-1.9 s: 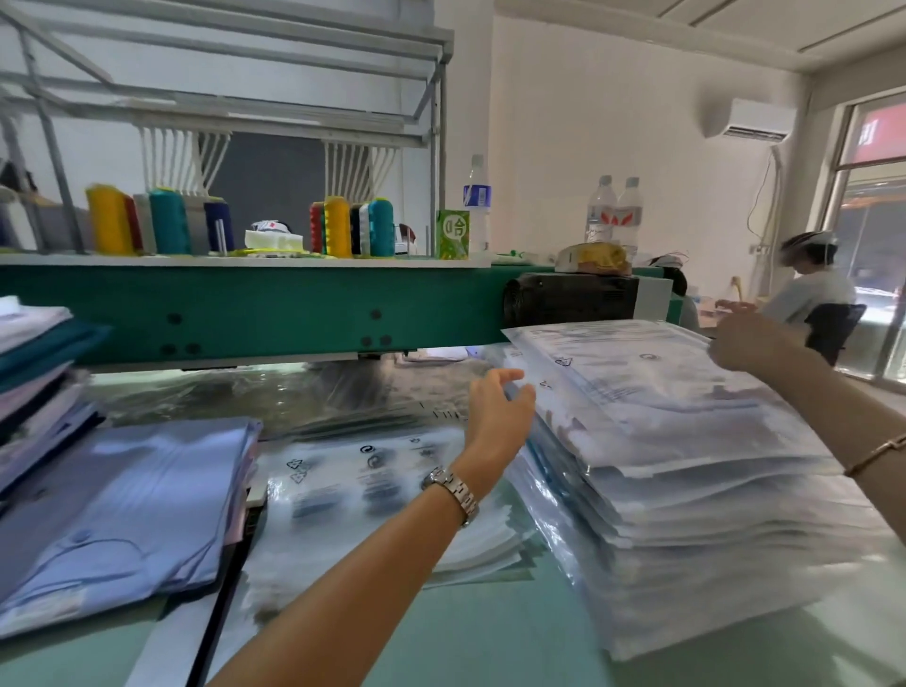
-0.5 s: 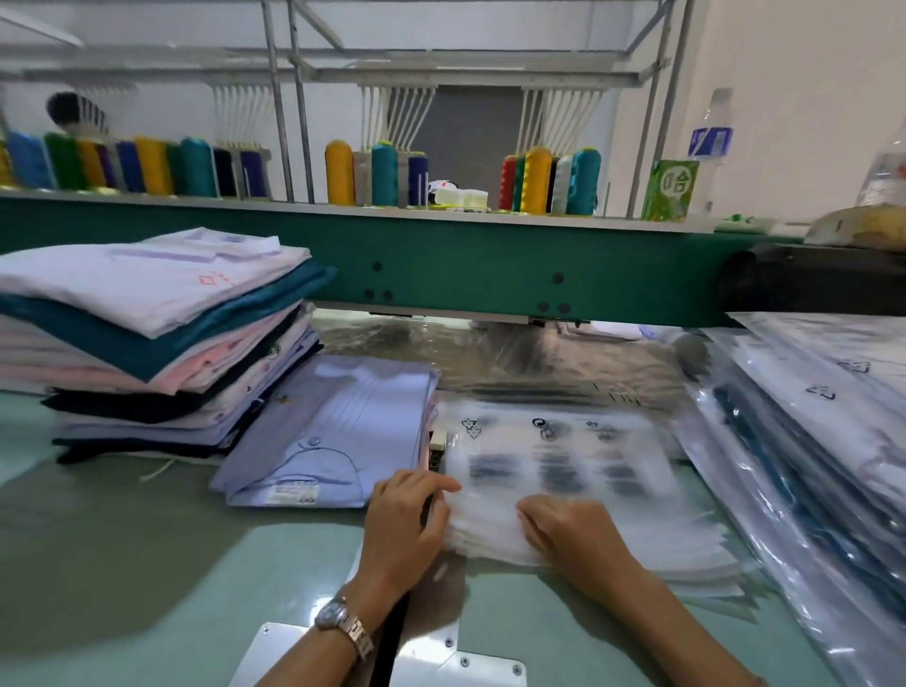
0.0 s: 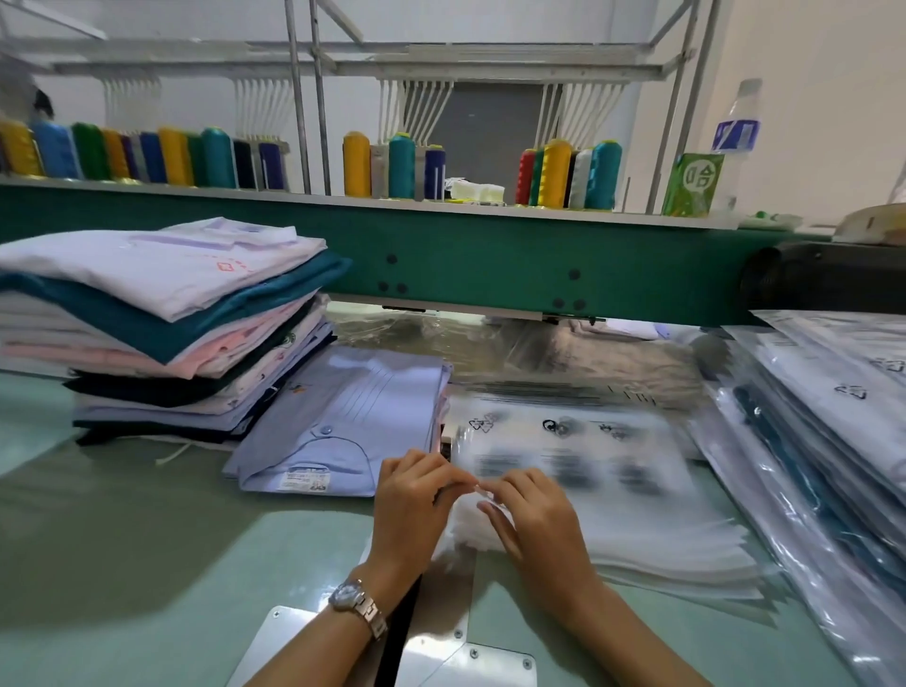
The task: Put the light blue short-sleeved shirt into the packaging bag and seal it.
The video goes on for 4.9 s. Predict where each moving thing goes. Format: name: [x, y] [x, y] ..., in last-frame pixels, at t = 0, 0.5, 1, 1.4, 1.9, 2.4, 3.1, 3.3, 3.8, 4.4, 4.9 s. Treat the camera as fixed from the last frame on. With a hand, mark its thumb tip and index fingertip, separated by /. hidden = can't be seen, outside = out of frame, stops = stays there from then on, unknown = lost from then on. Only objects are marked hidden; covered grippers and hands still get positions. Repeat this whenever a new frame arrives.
left hand: [473, 483]/[473, 483] [458, 483]/[461, 481] [439, 466]/[441, 468] [448, 476]/[450, 475] [446, 473]/[448, 471] [443, 470]/[444, 471] [521, 524]/[548, 499] [525, 525]/[536, 492] [512, 573]/[539, 542] [449, 467]/[463, 453] [429, 493]/[422, 440]
right hand: [483, 503]/[484, 488] [553, 502]/[561, 519] [687, 520]/[683, 534] [751, 557]/[720, 526] [558, 520]/[576, 500] [574, 523]/[567, 516] [572, 506]/[575, 516] [570, 508]/[573, 517] [605, 464]/[604, 461] [573, 522]/[572, 489] [576, 524]/[586, 525]

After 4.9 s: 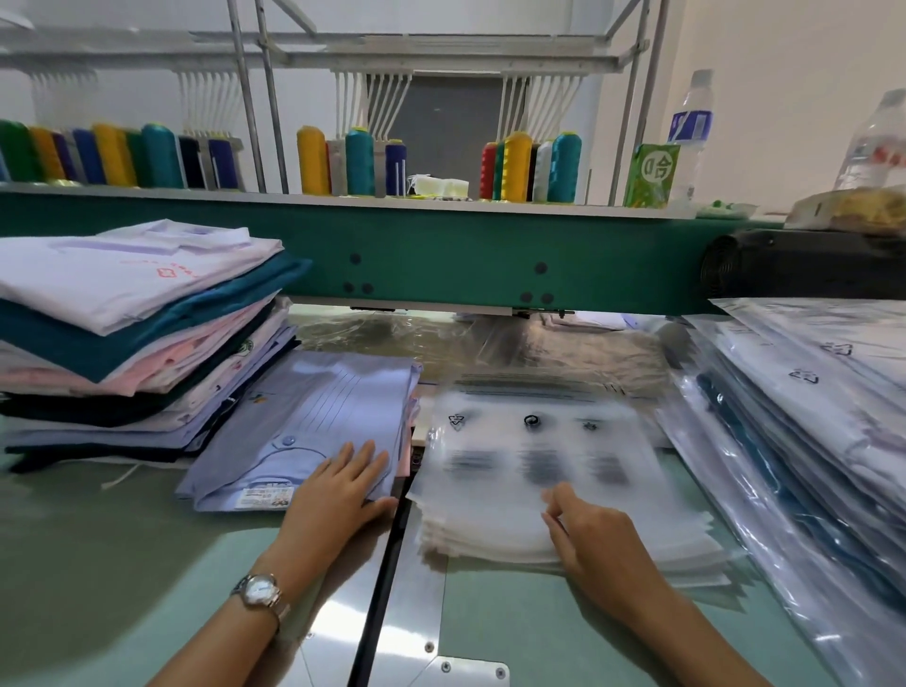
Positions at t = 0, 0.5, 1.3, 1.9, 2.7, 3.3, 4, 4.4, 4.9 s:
light blue pleated shirt with label: [320, 424] [319, 422] [321, 454] [349, 464] [361, 461] [496, 454] [662, 526] [694, 552] [706, 561]
clear plastic zip bag: [538, 465] [538, 462] [551, 469] [551, 469] [551, 469] [551, 469] [551, 469] [515, 474] [518, 475]
left hand: [397, 500]/[388, 445] [354, 451]/[364, 456] [381, 444]/[393, 471] [283, 493]/[236, 504] [298, 460]/[286, 456] [467, 445]/[482, 396] [509, 523]/[519, 487] [512, 529]/[517, 499] [497, 502]/[493, 502]
right hand: [546, 521]/[555, 522] [540, 512]/[548, 517] [425, 402]/[447, 384] [421, 479]/[414, 444] [431, 458]/[408, 414] [472, 399]/[513, 425] [638, 459]/[679, 468] [663, 488]/[697, 505] [672, 492]/[717, 508]

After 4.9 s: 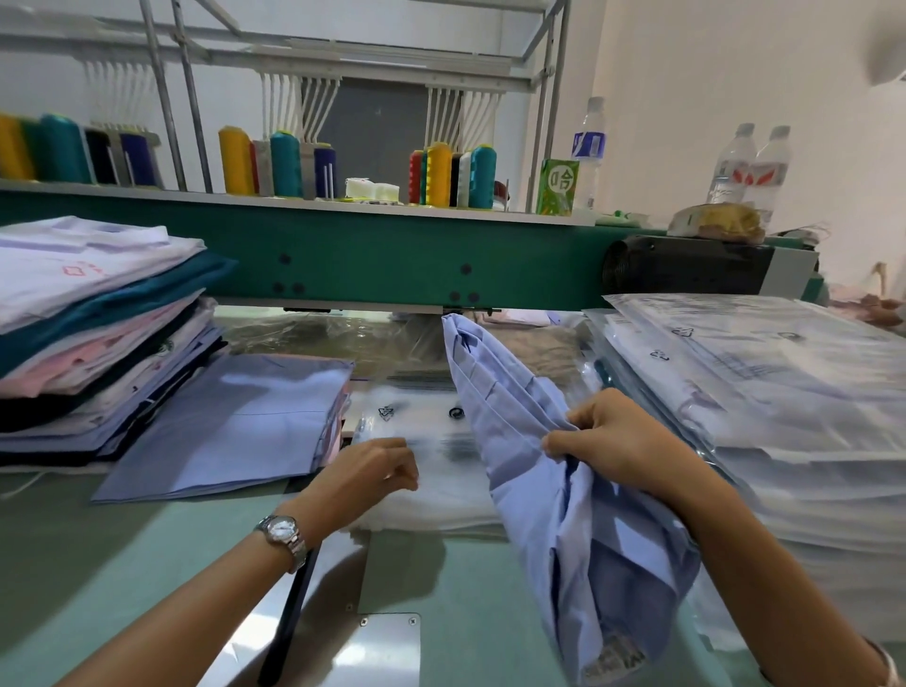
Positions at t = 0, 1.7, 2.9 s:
light blue pleated shirt with label: [566, 499] [563, 555] [488, 471]
clear plastic zip bag: [436, 453] [489, 424] [440, 401]
left hand: [417, 478]/[414, 479] [392, 433]/[409, 422] [428, 410]/[502, 369]
right hand: [548, 450]/[583, 460] [562, 534]/[590, 557] [479, 407]/[483, 392]

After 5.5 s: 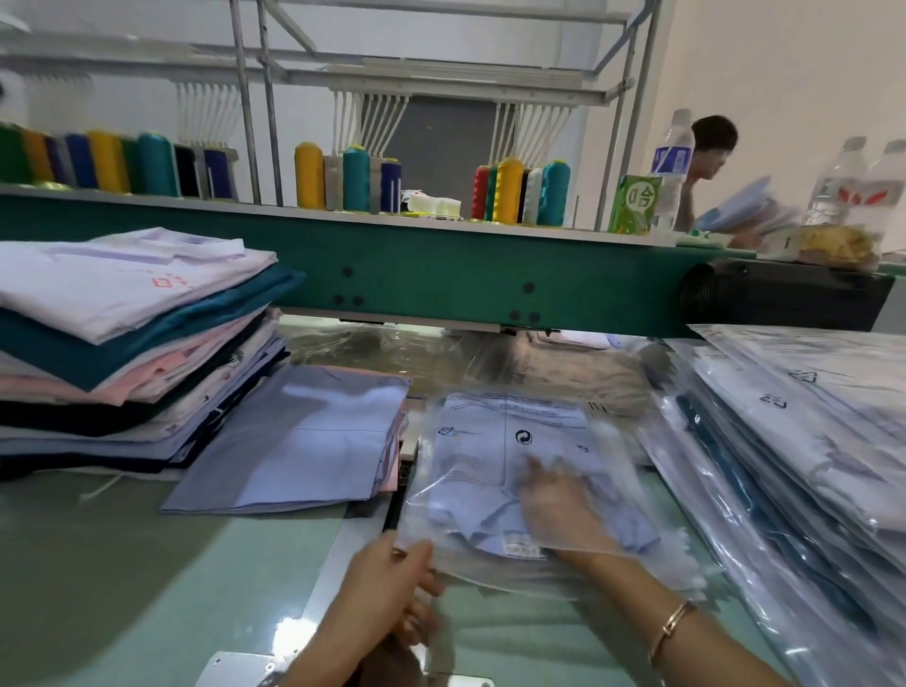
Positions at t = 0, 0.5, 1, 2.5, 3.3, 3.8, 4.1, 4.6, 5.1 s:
light blue pleated shirt with label: [517, 475] [529, 477] [526, 474] [526, 474] [537, 490] [536, 484] [535, 483] [530, 481] [527, 475]
left hand: [428, 541]/[425, 555] [405, 552]/[422, 562] [485, 416]/[481, 395] [510, 525]/[488, 482] [687, 641]/[671, 621] [641, 592]/[637, 605] [550, 571]/[551, 590] [419, 544]/[403, 560] [415, 465]/[398, 491]
right hand: [524, 473]/[535, 464] [455, 560]/[451, 518] [503, 382]/[481, 379] [536, 511]/[524, 481] [711, 560]/[697, 540] [701, 573]/[692, 545] [709, 575]/[695, 564] [708, 570]/[691, 566] [653, 493]/[656, 476]

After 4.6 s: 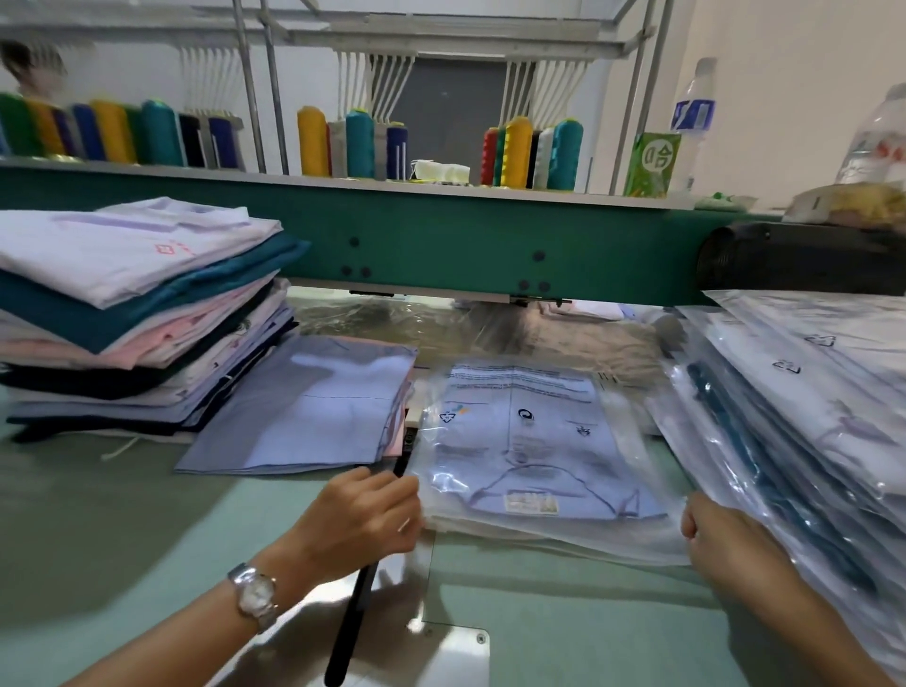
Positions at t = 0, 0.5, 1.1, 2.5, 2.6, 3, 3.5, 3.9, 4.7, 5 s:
light blue pleated shirt with label: [528, 445] [527, 441] [523, 445] outside outside outside outside outside [855, 318] [855, 318]
clear plastic zip bag: [532, 459] [530, 454] [526, 454] outside outside outside outside outside [844, 331] [844, 331]
left hand: [418, 504]/[402, 519] [417, 430]/[400, 456] [427, 424]/[426, 430] [838, 221]/[831, 227] [872, 243]/[860, 254] [875, 337]/[867, 349] [859, 360]/[851, 386] [853, 374]/[834, 397] [431, 429]/[451, 424] [403, 452]/[426, 458]
right hand: [708, 536]/[691, 532] [656, 461]/[660, 444] [625, 458]/[615, 445] outside outside outside outside outside [495, 470]/[491, 451] [459, 501]/[456, 476]

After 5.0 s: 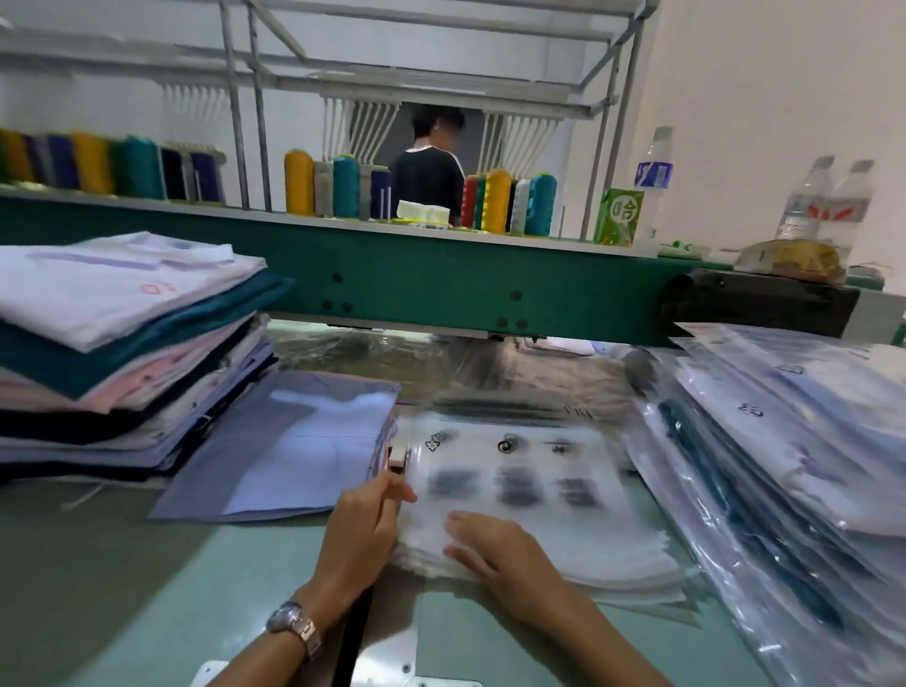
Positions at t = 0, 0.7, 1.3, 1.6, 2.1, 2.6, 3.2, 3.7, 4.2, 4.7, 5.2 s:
clear plastic zip bag: [512, 484] [506, 483] [503, 483] [506, 484] [504, 481] [501, 477] [505, 477] [504, 465] [503, 478] stops
light blue folded shirt: [293, 445] [293, 445] [293, 445] [293, 445] [293, 445] [293, 445] [293, 445] [293, 445] [293, 445] [290, 440] [285, 426]
left hand: [389, 494]/[412, 500] [428, 523]/[419, 524] [402, 518]/[398, 514] [394, 512]/[394, 507] [396, 506]/[392, 502] [392, 504]/[393, 494] [466, 566]/[458, 524] [458, 553]/[472, 537] [354, 501]/[353, 449] [325, 481]/[330, 455] [308, 406]/[309, 445]
right hand: [445, 543]/[441, 517] [431, 528]/[433, 521] [573, 551]/[568, 541] [663, 588]/[646, 557] [532, 508]/[527, 497] [509, 518]/[497, 506] [519, 490]/[506, 476] [523, 503]/[514, 467] [523, 508]/[512, 476] [522, 507]/[508, 481] [517, 524]/[507, 501]

